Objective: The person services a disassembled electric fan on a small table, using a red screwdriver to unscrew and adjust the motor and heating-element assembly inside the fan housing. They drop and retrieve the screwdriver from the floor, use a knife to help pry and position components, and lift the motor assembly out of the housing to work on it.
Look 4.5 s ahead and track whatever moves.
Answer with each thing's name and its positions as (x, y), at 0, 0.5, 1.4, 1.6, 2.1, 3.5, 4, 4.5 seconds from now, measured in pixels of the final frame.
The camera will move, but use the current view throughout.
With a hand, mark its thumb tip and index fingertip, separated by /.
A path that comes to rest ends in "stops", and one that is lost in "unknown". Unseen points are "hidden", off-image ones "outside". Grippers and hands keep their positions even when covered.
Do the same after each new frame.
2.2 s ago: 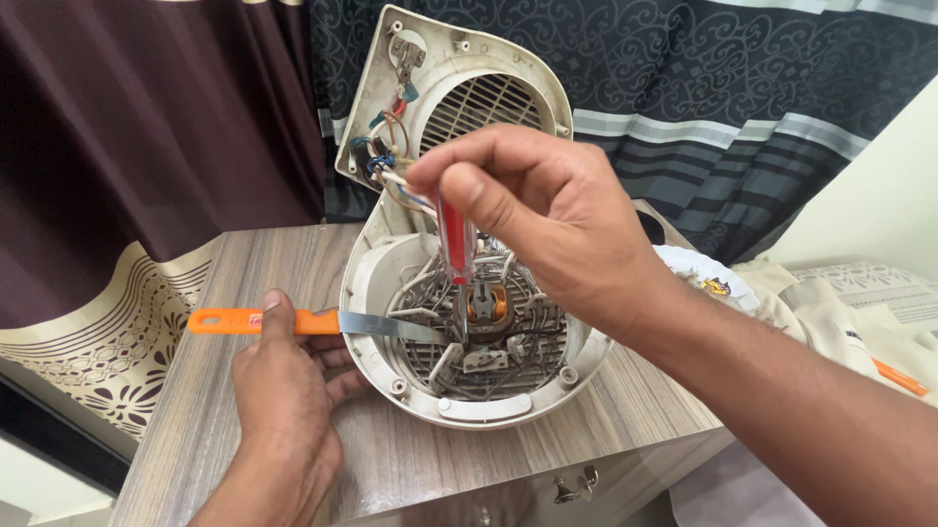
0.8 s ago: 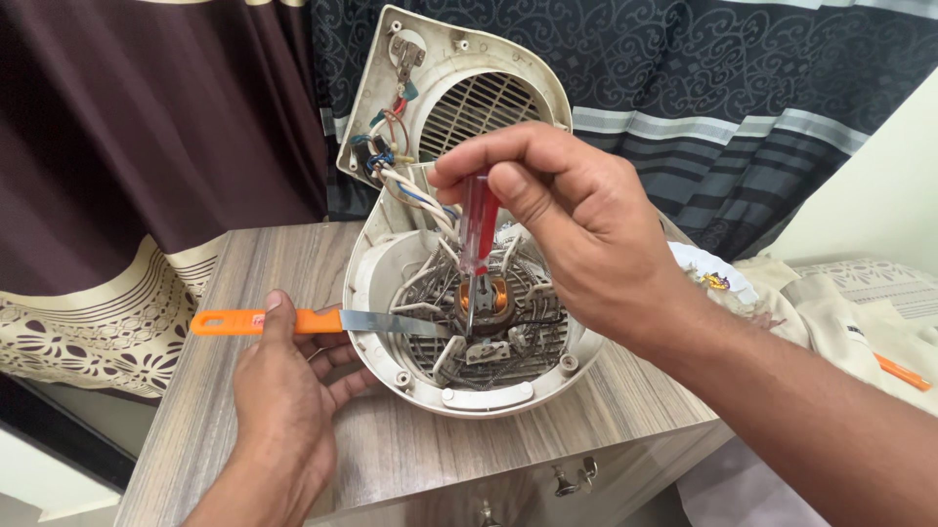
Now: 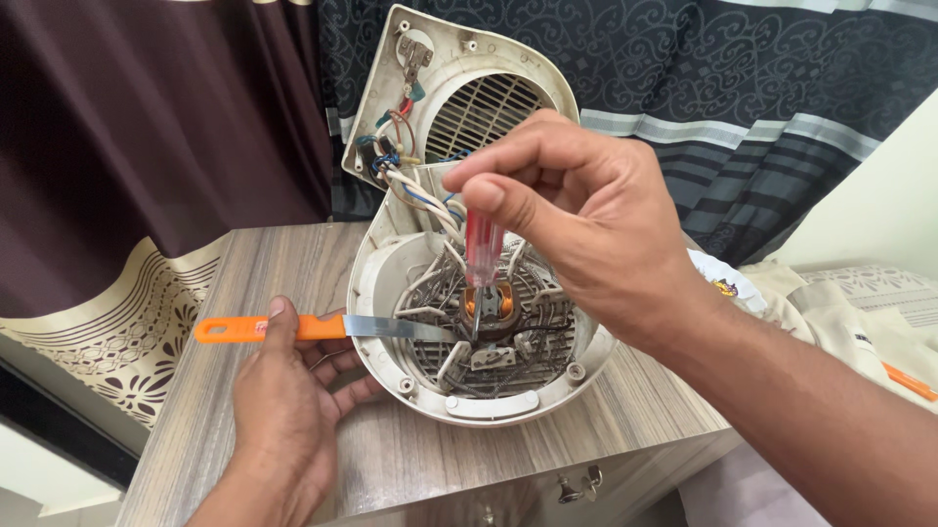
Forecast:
red-handled screwdriver: (482, 252) (496, 252) (493, 254) (498, 242) (508, 243) (533, 234) stops
orange-handled knife: (322, 326) (328, 325) (325, 326) (323, 329) (323, 330) (230, 278) (318, 314) (350, 412)
left hand: (272, 295)/(340, 321) (276, 294)/(342, 320) (271, 296)/(343, 322) (270, 299)/(342, 323) (272, 299)/(341, 326) (175, 230)/(226, 251) (333, 299)/(315, 309) (442, 320)/(439, 286)
right hand: (482, 194)/(461, 187) (483, 199)/(478, 185) (481, 206)/(472, 174) (494, 188)/(473, 148) (515, 197)/(492, 149) (564, 206)/(547, 152) (557, 198)/(534, 146) (541, 237)/(546, 168)

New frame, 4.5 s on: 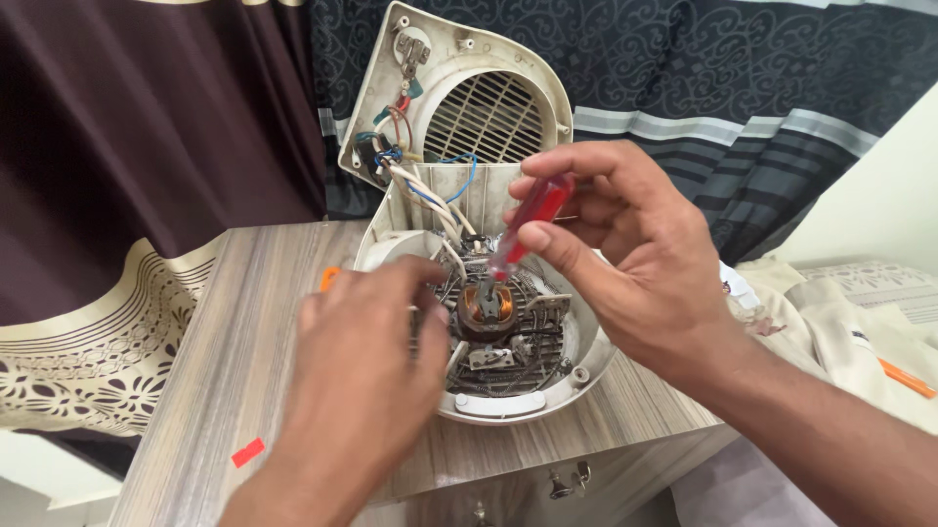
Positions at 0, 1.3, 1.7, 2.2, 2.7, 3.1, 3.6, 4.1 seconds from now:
red-handled screwdriver: (520, 237) (675, 149) (803, 147) (811, 169) (621, 161) (489, 184) (481, 216) (483, 219)
left hand: (436, 318)/(433, 285) (508, 289)/(490, 281) (619, 324)/(609, 315) (575, 305)/(588, 282) (358, 326)/(348, 240) (373, 297)/(399, 226) (431, 294)/(472, 275) (444, 299)/(475, 280)
right hand: (532, 236)/(537, 168) (724, 119)/(766, 82) (883, 128)/(934, 99) (884, 142)/(929, 112) (660, 135)/(695, 75) (496, 167)/(516, 94) (482, 208)/(500, 142) (491, 203)/(500, 153)

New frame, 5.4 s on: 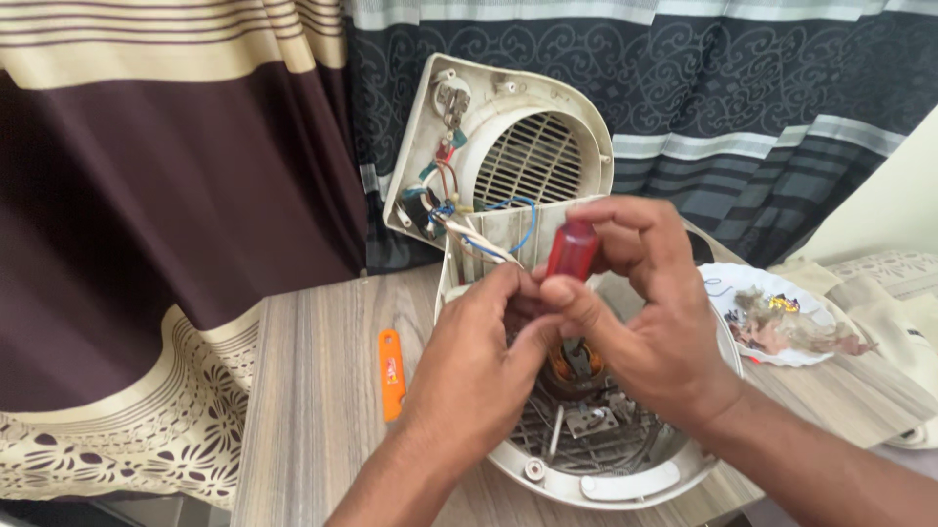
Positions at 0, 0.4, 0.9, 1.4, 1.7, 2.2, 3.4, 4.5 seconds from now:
red-handled screwdriver: (567, 266) (565, 266) (537, 278) (531, 278) (515, 258) (508, 261) (509, 263) (502, 267)
left hand: (561, 313)/(550, 308) (571, 314)/(530, 307) (532, 316)/(535, 297) (545, 315)/(508, 291) (532, 301)/(497, 297) (523, 313)/(522, 293) (526, 312)/(515, 294) (532, 318)/(520, 288)
right hand: (555, 289)/(584, 217) (550, 291)/(588, 197) (547, 251)/(530, 219) (558, 283)/(532, 226) (517, 297)/(504, 254) (527, 279)/(525, 202) (530, 282)/(510, 212) (527, 293)/(498, 252)

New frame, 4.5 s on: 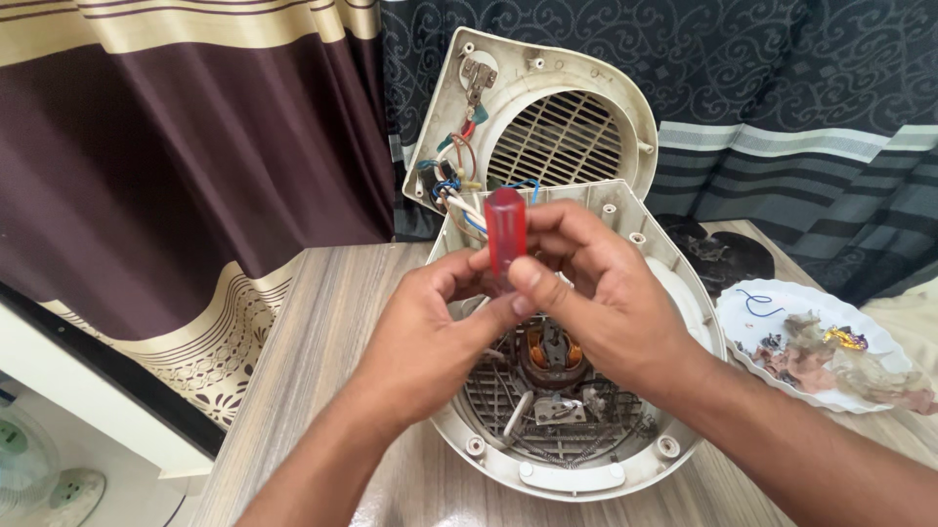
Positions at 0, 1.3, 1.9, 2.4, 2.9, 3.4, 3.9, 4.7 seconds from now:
red-handled screwdriver: (506, 246) (507, 246) (513, 242) (514, 240) (517, 248) (514, 246) (503, 245) (538, 234)
left hand: (530, 301)/(528, 271) (535, 301)/(520, 263) (531, 297)/(514, 276) (518, 289)/(531, 259) (536, 303)/(514, 269) (531, 297)/(524, 261) (546, 317)/(540, 260) (545, 300)/(524, 272)
right hand: (520, 274)/(502, 230) (497, 285)/(494, 206) (520, 285)/(494, 235) (530, 262)/(519, 204) (507, 293)/(497, 246) (534, 255)/(500, 227) (514, 271)/(506, 201) (519, 269)/(510, 233)

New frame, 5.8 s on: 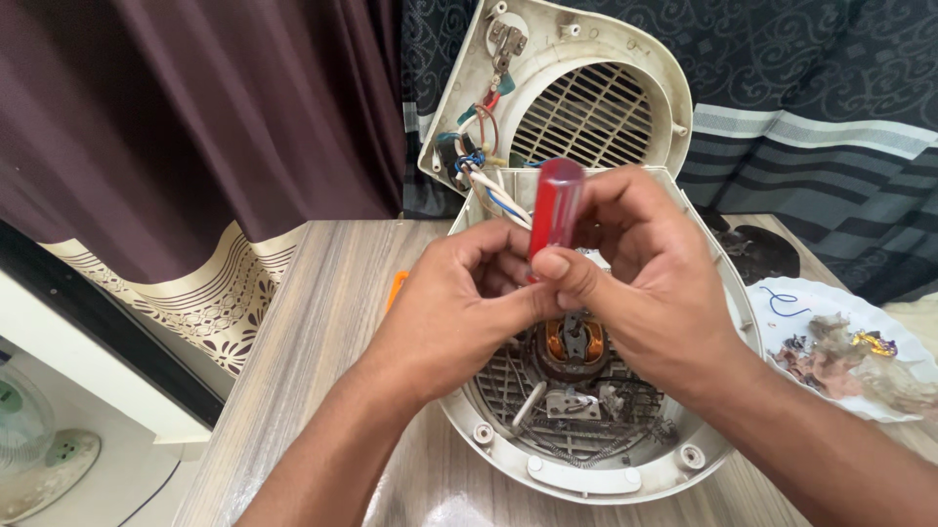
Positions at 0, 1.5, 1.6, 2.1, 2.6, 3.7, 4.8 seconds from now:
red-handled screwdriver: (553, 227) (540, 199) (543, 200) (537, 208) (534, 205) (544, 197) (547, 204)
left hand: (573, 295)/(554, 279) (560, 249)/(562, 228) (571, 248)/(549, 237) (567, 251)/(548, 228) (556, 249)/(539, 232) (553, 242)/(563, 213) (564, 252)/(542, 229)
right hand: (550, 260)/(563, 210) (559, 201)/(532, 183) (556, 202)/(549, 139) (528, 170)/(536, 136) (530, 170)/(529, 139) (549, 168)/(553, 119) (537, 183)/(550, 141)

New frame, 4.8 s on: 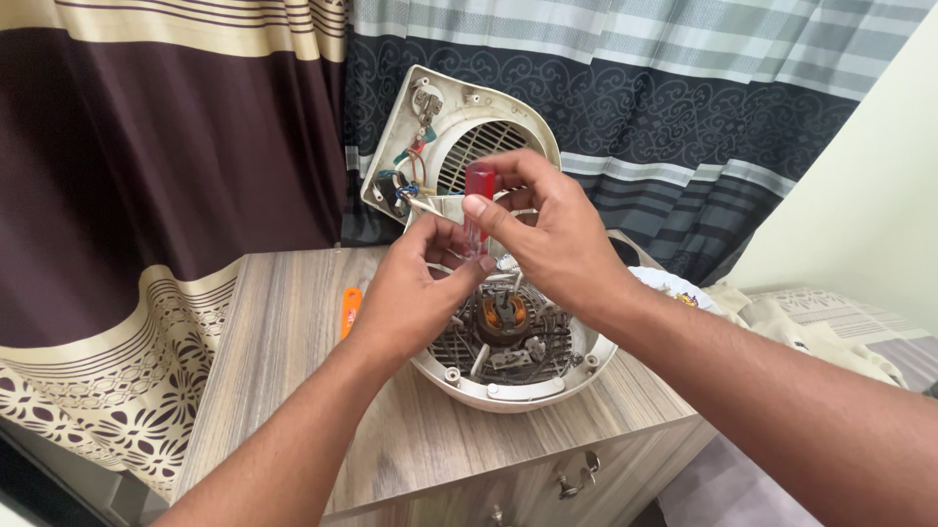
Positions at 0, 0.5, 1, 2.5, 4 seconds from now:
left hand: (491, 260)/(470, 246) (474, 255)/(473, 244) (491, 256)/(476, 240) (496, 260)/(470, 245) (464, 325)/(454, 306)
right hand: (469, 204)/(474, 174) (486, 192)/(479, 152) (469, 204)/(479, 182) (465, 218)/(478, 191) (482, 196)/(483, 167)

